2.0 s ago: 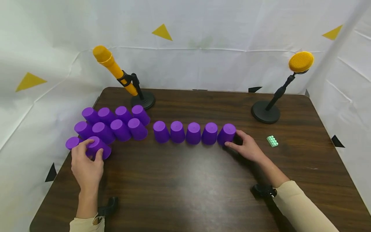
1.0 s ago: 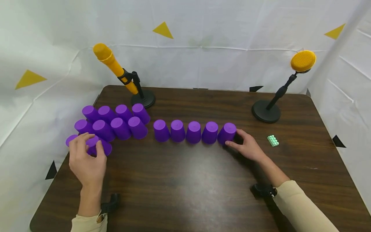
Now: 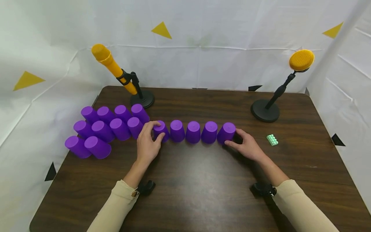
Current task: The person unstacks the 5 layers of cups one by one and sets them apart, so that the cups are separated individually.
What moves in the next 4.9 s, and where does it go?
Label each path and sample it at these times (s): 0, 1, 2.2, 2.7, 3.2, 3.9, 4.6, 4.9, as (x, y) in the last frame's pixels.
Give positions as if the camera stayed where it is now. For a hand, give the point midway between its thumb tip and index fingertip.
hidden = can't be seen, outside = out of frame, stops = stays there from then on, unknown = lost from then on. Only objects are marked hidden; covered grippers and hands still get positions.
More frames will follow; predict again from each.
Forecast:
purple plastic cup: (161, 131) (118, 144) (114, 144) stops
purple plastic cup: (177, 131) (177, 131) (177, 131) (177, 131) (168, 133) (133, 141) stops
left hand: (165, 129) (122, 141) (166, 134) (181, 130) (171, 131) (137, 140) (135, 139) (134, 135)

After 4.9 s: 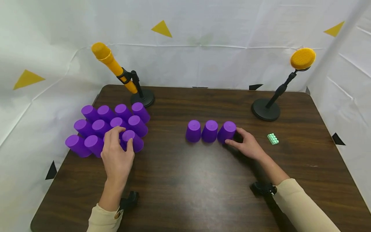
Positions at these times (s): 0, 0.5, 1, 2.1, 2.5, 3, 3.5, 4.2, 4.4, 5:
purple plastic cup: (194, 131) (194, 131) (194, 131) (130, 158) (81, 167) (78, 164) stops
purple plastic cup: (210, 131) (210, 131) (210, 131) (210, 131) (210, 131) (210, 131) (210, 131) (210, 131) (210, 131) (199, 134)
left hand: (134, 134) (191, 139) (198, 131) (131, 155) (85, 162) (80, 159) (100, 145) (208, 132) (213, 130) (202, 131)

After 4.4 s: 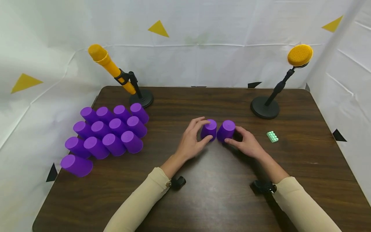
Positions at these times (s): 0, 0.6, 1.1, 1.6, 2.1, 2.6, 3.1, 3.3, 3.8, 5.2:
purple plastic cup: (209, 130) (198, 133) (126, 161) (96, 166) (96, 164) (96, 164) (96, 164) (96, 164) (96, 164) hidden
purple plastic cup: (226, 131) (226, 131) (226, 131) (226, 131) (226, 131) (226, 131) (219, 132) (209, 135) (169, 148) hidden
left hand: (211, 129) (200, 131) (130, 158) (101, 162) stops
right hand: (227, 133) (227, 133) (227, 133) (227, 133) (227, 132) (228, 127) (220, 127) (210, 130) (170, 142) unknown

